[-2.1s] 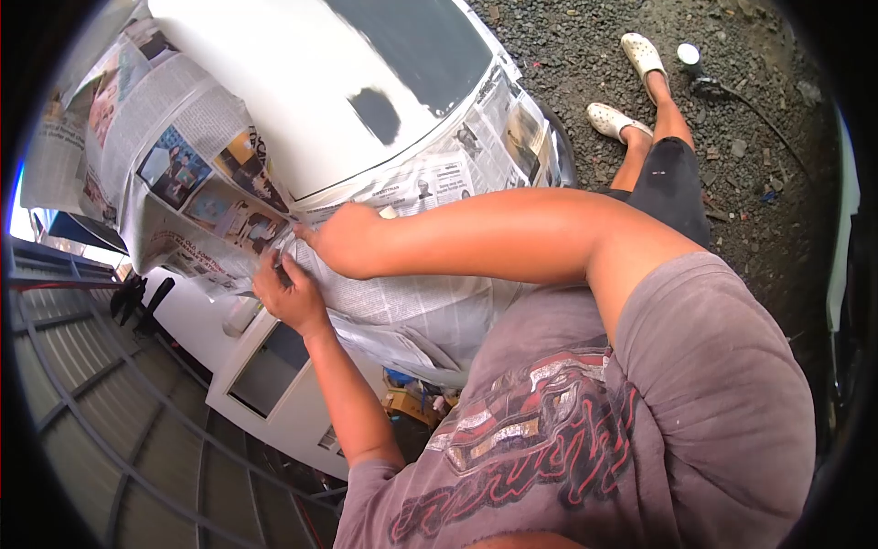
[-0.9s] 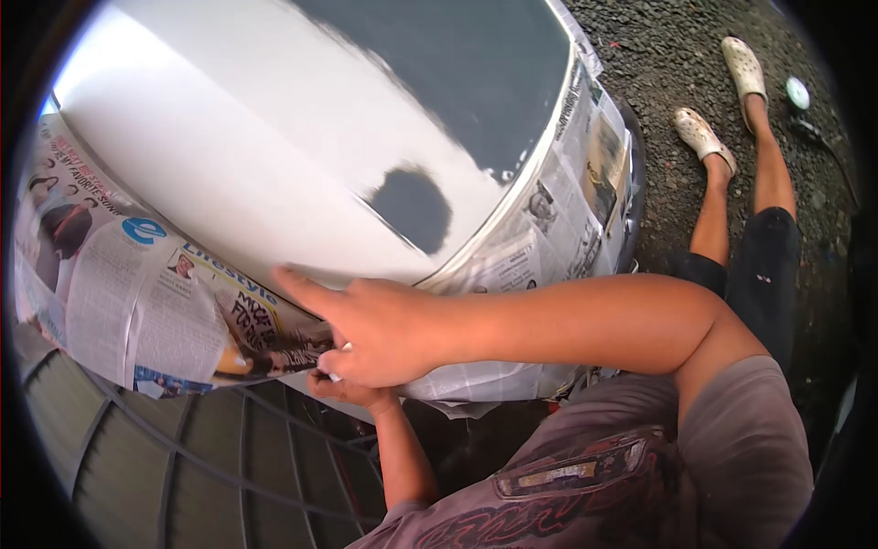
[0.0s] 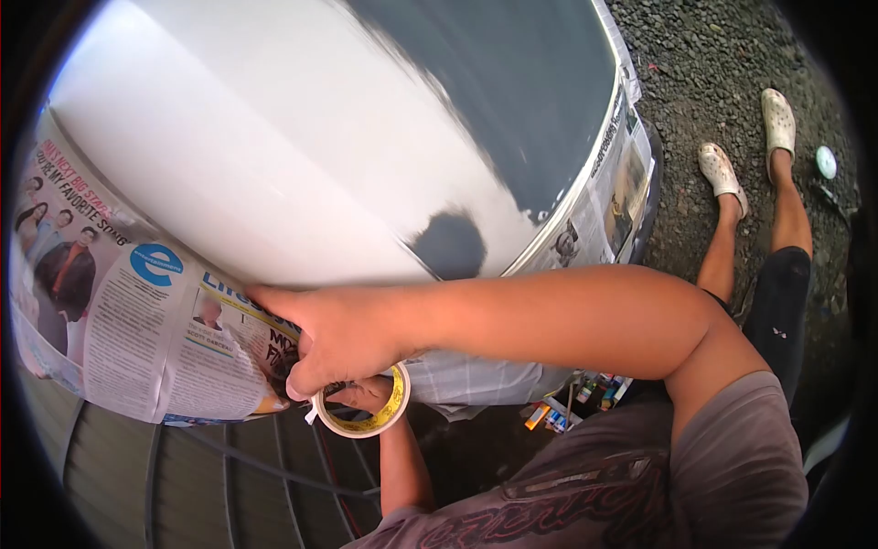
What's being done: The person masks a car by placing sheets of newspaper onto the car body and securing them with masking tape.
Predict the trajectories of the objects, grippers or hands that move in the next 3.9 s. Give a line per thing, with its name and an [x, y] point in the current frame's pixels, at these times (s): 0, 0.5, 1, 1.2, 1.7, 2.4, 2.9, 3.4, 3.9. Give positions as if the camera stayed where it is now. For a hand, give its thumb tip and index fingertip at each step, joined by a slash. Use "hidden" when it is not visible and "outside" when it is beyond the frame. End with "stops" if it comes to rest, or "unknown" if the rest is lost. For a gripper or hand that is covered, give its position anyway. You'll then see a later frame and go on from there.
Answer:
masking tape roll: [361, 395] [352, 386] [321, 361] [313, 335] [238, 108] [257, 114] [269, 117] [408, 224] [546, 337]
newspaper sheet with colour photos: [148, 309] [145, 312] [134, 295] [131, 292] [128, 283] [138, 288] [130, 284] [145, 285] [158, 291]
right hand: [304, 388]/[257, 292] [280, 386]/[243, 315] [244, 374]/[209, 291] [240, 353]/[201, 279] [213, 253]/[204, 236] [168, 185]/[162, 185] [229, 238]/[212, 217] [384, 302]/[352, 278] [536, 360]/[501, 318]

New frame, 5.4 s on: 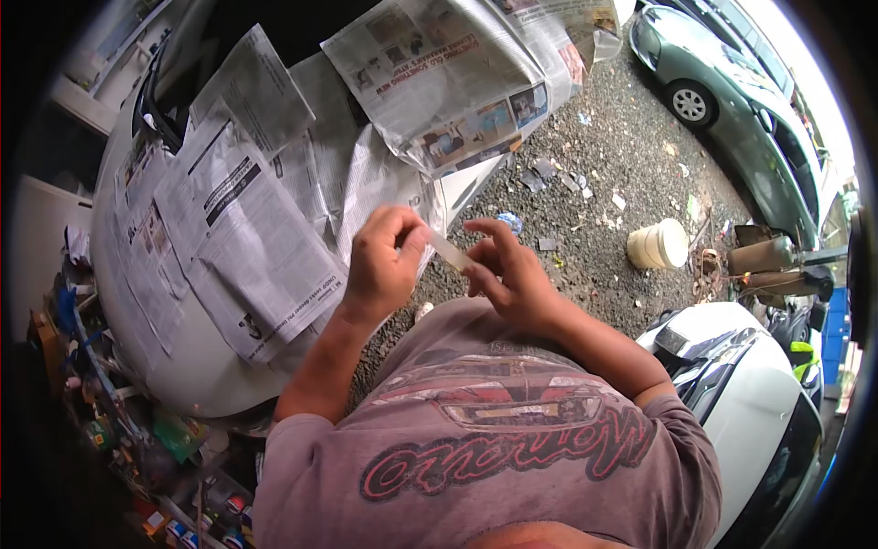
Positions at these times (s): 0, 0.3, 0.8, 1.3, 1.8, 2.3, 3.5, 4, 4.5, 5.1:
masking tape roll: [475, 274] [475, 267] [482, 262] [510, 261] [533, 253] [538, 246] [527, 249] [520, 248] [510, 255] [480, 279]
newspaper sheet with colour photos: [446, 80] [446, 80] [446, 80] [461, 82] [476, 74] [489, 64] [482, 73] [476, 77] [472, 83] [472, 83]
strip of masking tape: [447, 250] [436, 232] [442, 221] [421, 172] [414, 143] hidden hidden hidden hidden hidden
left hand: [421, 229]/[418, 227] [399, 205]/[398, 210] [418, 193]/[408, 188] [437, 167]/[429, 180] [428, 143]/[429, 144] [451, 98]/[457, 89] [410, 133]/[419, 135] [420, 160]/[420, 137] [475, 220]/[476, 215] [500, 256]/[496, 249]
right hand: [473, 269]/[469, 230] [480, 262]/[471, 241] [483, 253]/[472, 245] [510, 247]/[505, 252] [532, 238]/[526, 242] [537, 232]/[529, 235] [527, 237]/[519, 237] [522, 234]/[513, 236] [520, 253]/[505, 247] [495, 263]/[488, 235]

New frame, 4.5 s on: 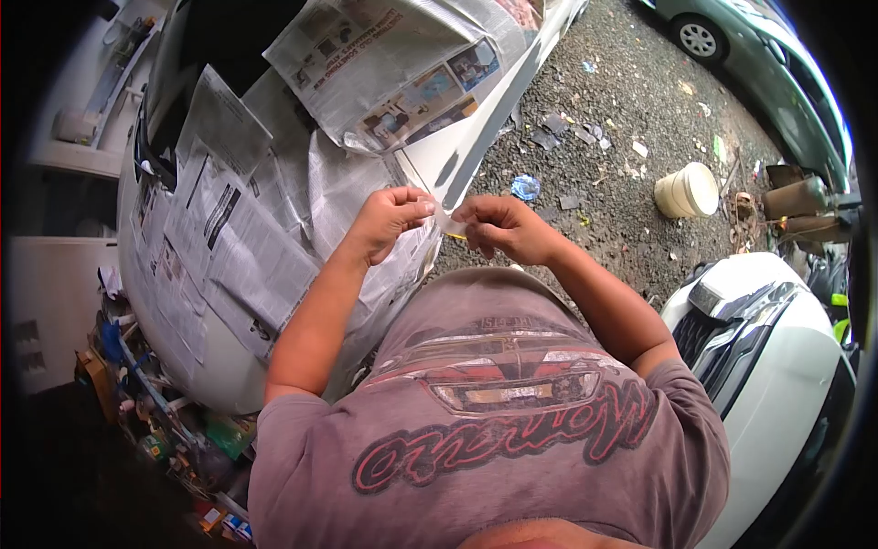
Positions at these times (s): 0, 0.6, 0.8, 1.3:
masking tape roll: [461, 235] [418, 267] [401, 280] [424, 271]
left hand: [425, 202]/[430, 196] [423, 244]/[414, 238] [406, 242]/[397, 235] [362, 229]/[351, 227]
right hand: [471, 230]/[455, 226] [442, 246]/[433, 218] [421, 248]/[416, 234] [388, 241]/[391, 242]

